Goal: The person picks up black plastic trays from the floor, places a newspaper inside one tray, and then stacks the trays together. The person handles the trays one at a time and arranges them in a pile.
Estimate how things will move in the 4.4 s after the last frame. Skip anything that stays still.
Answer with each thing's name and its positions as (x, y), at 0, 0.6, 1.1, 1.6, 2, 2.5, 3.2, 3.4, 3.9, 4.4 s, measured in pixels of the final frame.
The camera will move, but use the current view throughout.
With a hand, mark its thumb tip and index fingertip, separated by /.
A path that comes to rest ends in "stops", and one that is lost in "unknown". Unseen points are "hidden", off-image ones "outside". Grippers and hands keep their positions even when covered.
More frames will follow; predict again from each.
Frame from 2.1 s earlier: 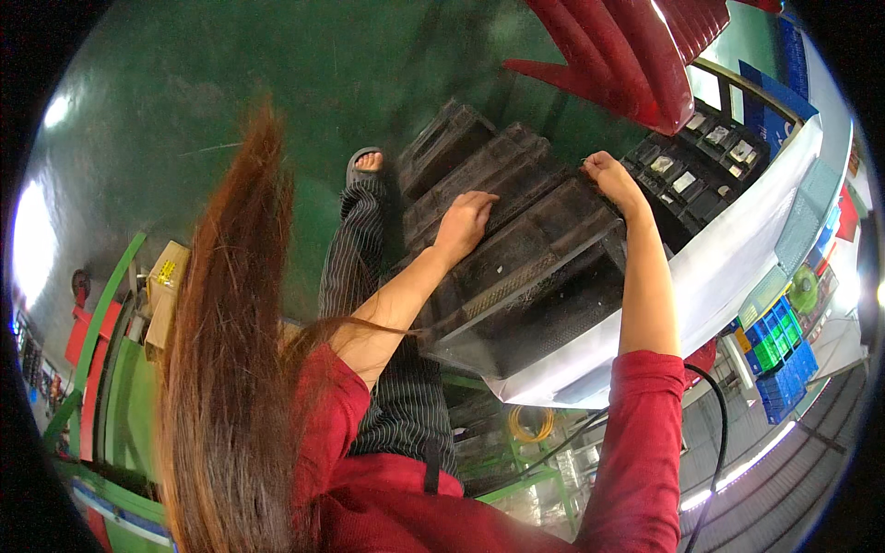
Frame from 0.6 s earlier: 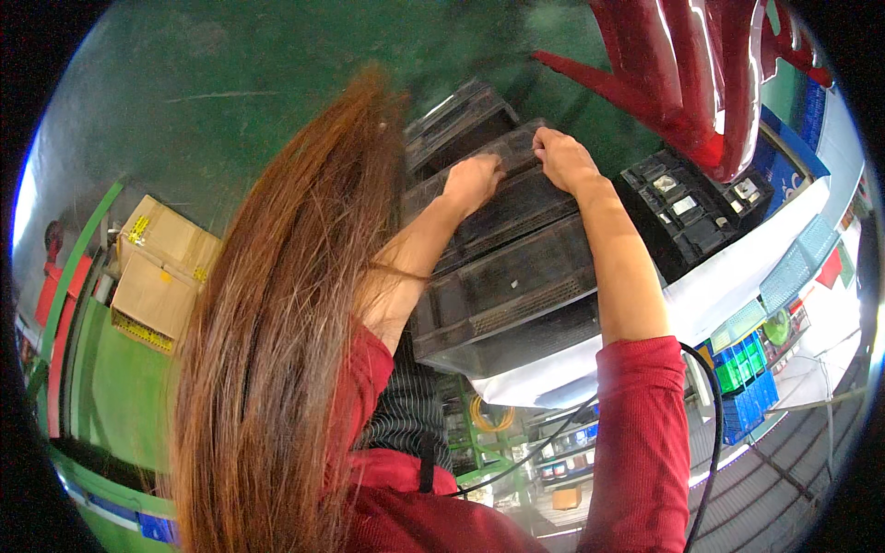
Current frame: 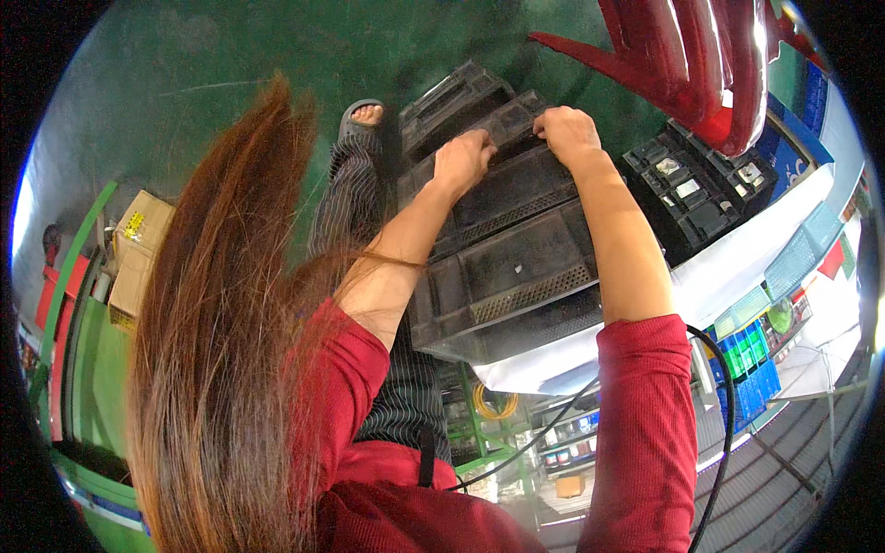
black plastic tray with a few metal hooks: (509, 283) (538, 282) (497, 243) (445, 231) (282, 174) outside outside outside stops
black plastic tray with a small heap of metal hooks: (495, 205) (510, 206) (473, 170) (426, 129) (384, 95) (231, 63) (411, 71) stops
black plastic tray full of metal hooks: (491, 141) (491, 141) (491, 141) (491, 141) (491, 141) (491, 141) (491, 141) (491, 141) (497, 141) (514, 142)
left hand: (494, 150)/(485, 146) (527, 185)/(518, 160) (623, 199)/(603, 165) (520, 152)/(536, 118) (222, 78)/(230, 56) outside outside (563, 110)/(588, 92) (544, 91)/(556, 76) (444, 144)/(448, 132)
right hand: (544, 128)/(540, 130) (555, 305)/(553, 291) (442, 297)/(437, 279) (439, 288)/(432, 270) (417, 251)/(404, 230) (405, 51)/(389, 42) (431, 156)/(444, 146) (440, 246)/(442, 261) (455, 226)/(477, 241) (552, 214)/(584, 209)

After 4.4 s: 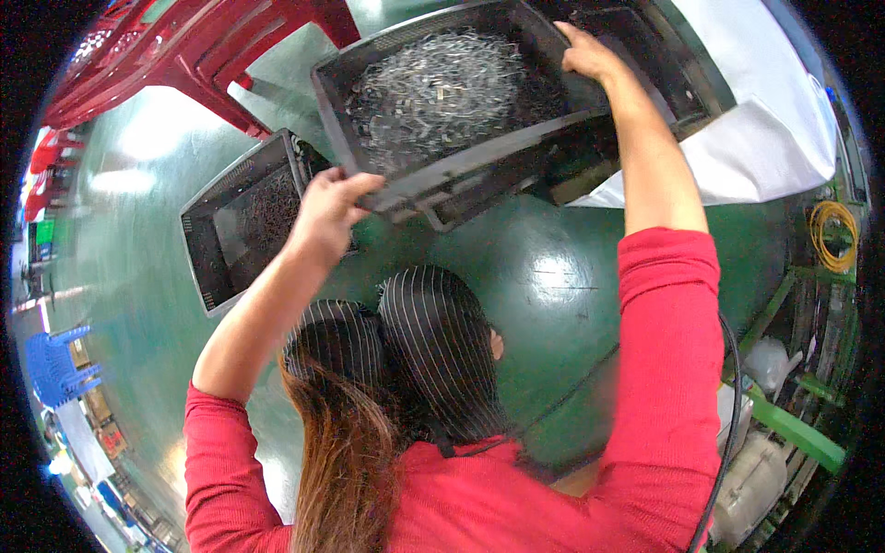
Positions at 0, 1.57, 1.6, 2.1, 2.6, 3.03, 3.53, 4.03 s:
black plastic tray with a few metal hooks: (252, 221) (252, 221) (252, 221) (252, 221) (260, 222) (267, 245) (257, 247) (249, 248)
black plastic tray full of metal hooks: (449, 108) (508, 110) (511, 107) (458, 109) stops
left hand: (369, 182)/(368, 178) (366, 153)/(382, 167) (334, 151)/(355, 159) (167, 278)/(178, 276) (211, 279)/(222, 271) (236, 309)/(248, 300) (232, 310)/(241, 302) (197, 333)/(191, 335)
right hand: (553, 61)/(539, 23) (588, 82)/(598, 52) (590, 82)/(602, 51) (271, 179)/(310, 151) (314, 151)/(321, 166) (329, 162)/(331, 182) (297, 169)/(304, 183) (297, 150)/(312, 147)

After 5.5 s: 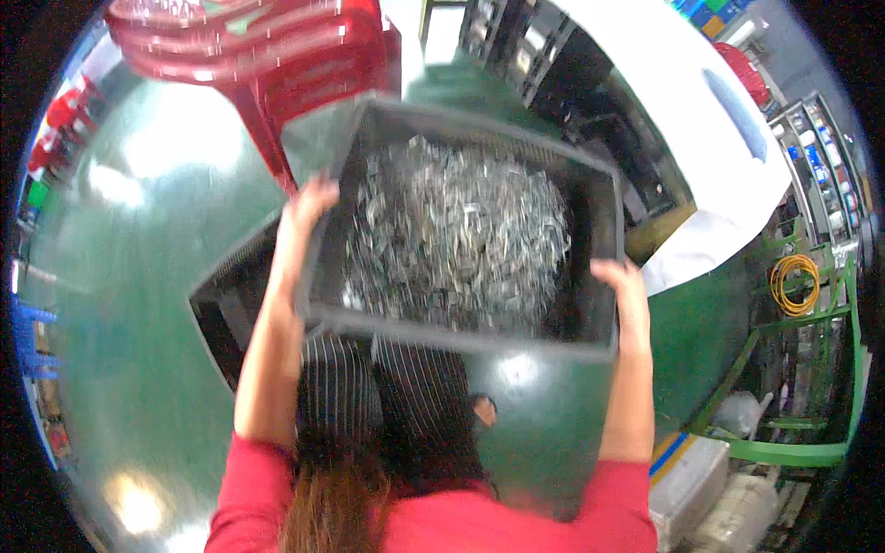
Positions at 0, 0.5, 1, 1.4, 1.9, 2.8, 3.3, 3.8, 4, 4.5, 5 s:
black plastic tray full of metal hooks: (463, 228) (566, 337) (567, 382) (560, 373) (552, 373) stops
black plastic tray lined with white paper: (629, 159) (629, 159) (629, 159) (629, 159) (629, 159) (629, 159) (629, 159) (629, 159) (629, 159) (615, 169) (581, 84)
small metal hook: hidden hidden (546, 242) (546, 242) (546, 242) (525, 237) (524, 238) hidden hidden hidden hidden
left hand: (336, 171)/(350, 164) (501, 288)/(500, 229) (528, 351)/(521, 319) (515, 347)/(516, 327) (498, 249)/(507, 236) (216, 404)/(216, 391) (288, 294)/(293, 277) (405, 234)/(412, 222) (496, 279)/(488, 251) (510, 296)/(505, 281) (516, 287)/(514, 267)
right hand: (605, 252)/(601, 245) (642, 430)/(651, 411) (606, 432)/(609, 423) (598, 400)/(618, 390) (547, 366)/(563, 351) (531, 234)/(535, 228) (521, 235)/(531, 228) (562, 369)/(572, 364) (536, 234)/(542, 225) (605, 181)/(614, 174) (590, 128)/(591, 110)

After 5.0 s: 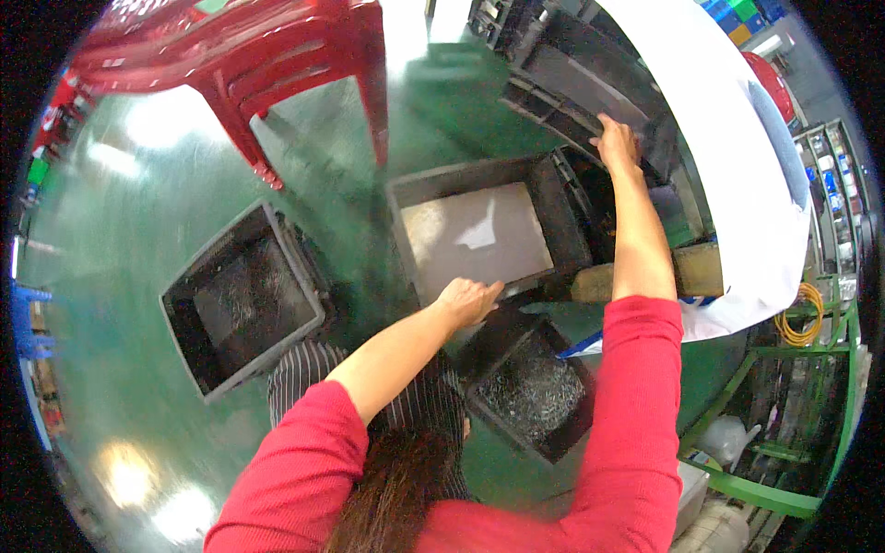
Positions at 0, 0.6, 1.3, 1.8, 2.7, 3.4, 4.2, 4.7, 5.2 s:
black plastic tray with a few metal hooks: (243, 300) (243, 300) (243, 300) (243, 300) (243, 300) (273, 239) (307, 271) (356, 264) (350, 273)
black plastic tray with a small heap of metal hooks: (312, 270) hidden hidden hidden hidden (291, 306) (243, 382) (240, 383) (187, 307)
black plastic tray lined with white paper: (588, 90) (459, 225) (482, 226) (494, 228) (431, 239) stops
left hand: (495, 308)/(495, 286) (366, 170)/(370, 148) (415, 167)/(408, 130) (419, 158)/(421, 125) (160, 333)/(152, 328) (239, 350)/(224, 342) (223, 443)/(217, 437) (226, 445)/(224, 439) (146, 409)/(147, 398)
right hand: (593, 139)/(596, 119) (566, 287)/(548, 277) (563, 264)/(545, 242) (439, 249)/(462, 214) (328, 239)/(338, 208) (356, 240)/(368, 240) (356, 315)/(358, 307) (395, 355)/(377, 332) (275, 294)/(275, 242)

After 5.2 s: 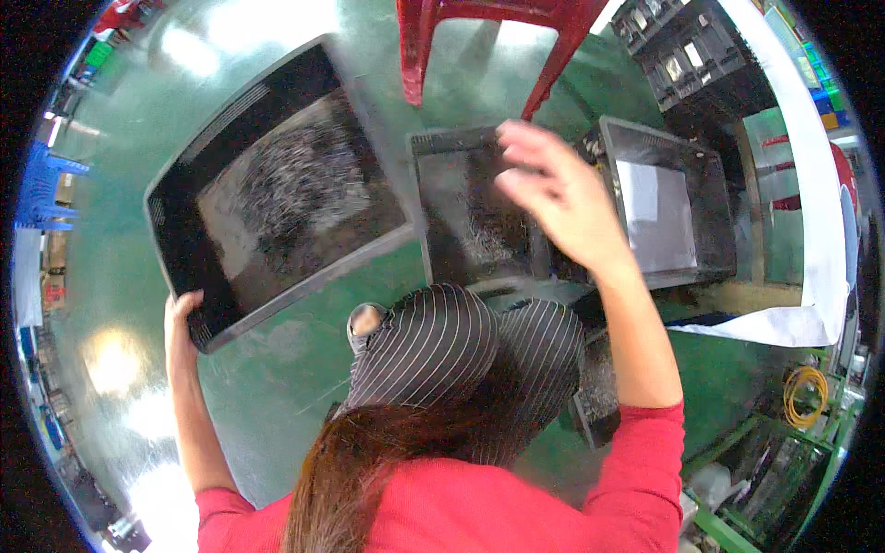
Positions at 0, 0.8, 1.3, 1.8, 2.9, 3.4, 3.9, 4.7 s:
black plastic tray with a small heap of metal hooks: (277, 194) (689, 215) (651, 176) (671, 185) (665, 197) (694, 208) stops
black plastic tray full of metal hooks: (599, 387) (599, 387) (599, 387) (599, 387) (599, 387) (599, 387) (593, 380) (571, 443)
left hand: (197, 295)/(199, 282) (671, 78)/(668, 49) (585, 89)/(561, 48) (651, 184)/(609, 132) (688, 252)/(636, 178) (574, 118)/(575, 100) (686, 136)/(700, 148) (786, 265)/(794, 289)
right hand: (509, 191)/(512, 141) (727, 310)/(738, 318) (735, 261)/(741, 242) (750, 204)/(761, 183) (752, 205)/(766, 179) (655, 406)/(651, 411) (582, 436)/(577, 432) (530, 517)/(528, 515)

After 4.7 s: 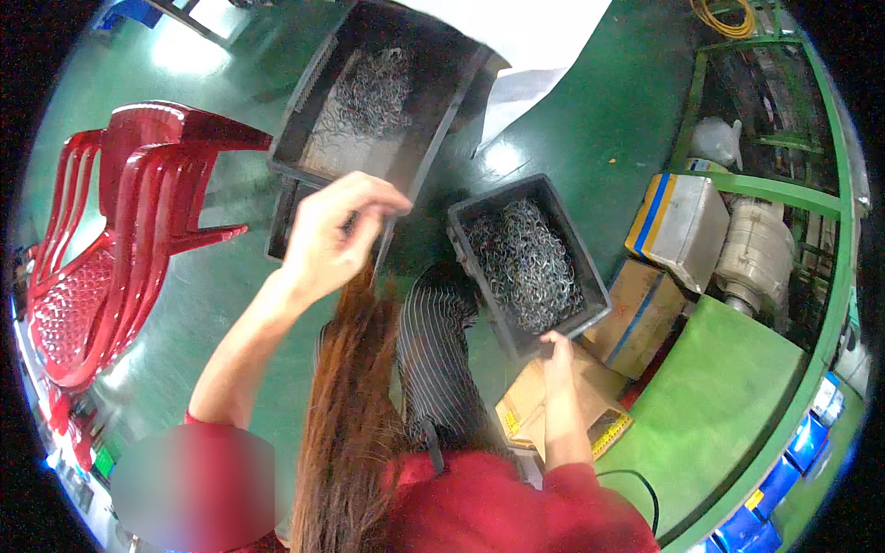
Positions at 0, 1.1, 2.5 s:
black plastic tray full of metal hooks: (528, 265) (377, 100) (396, 103)
left hand: (375, 203)/(398, 199) (272, 103)/(266, 86) (318, 180)/(339, 184)
right hand: (550, 334)/(549, 333) (474, 178)/(486, 162) (502, 178)/(523, 158)

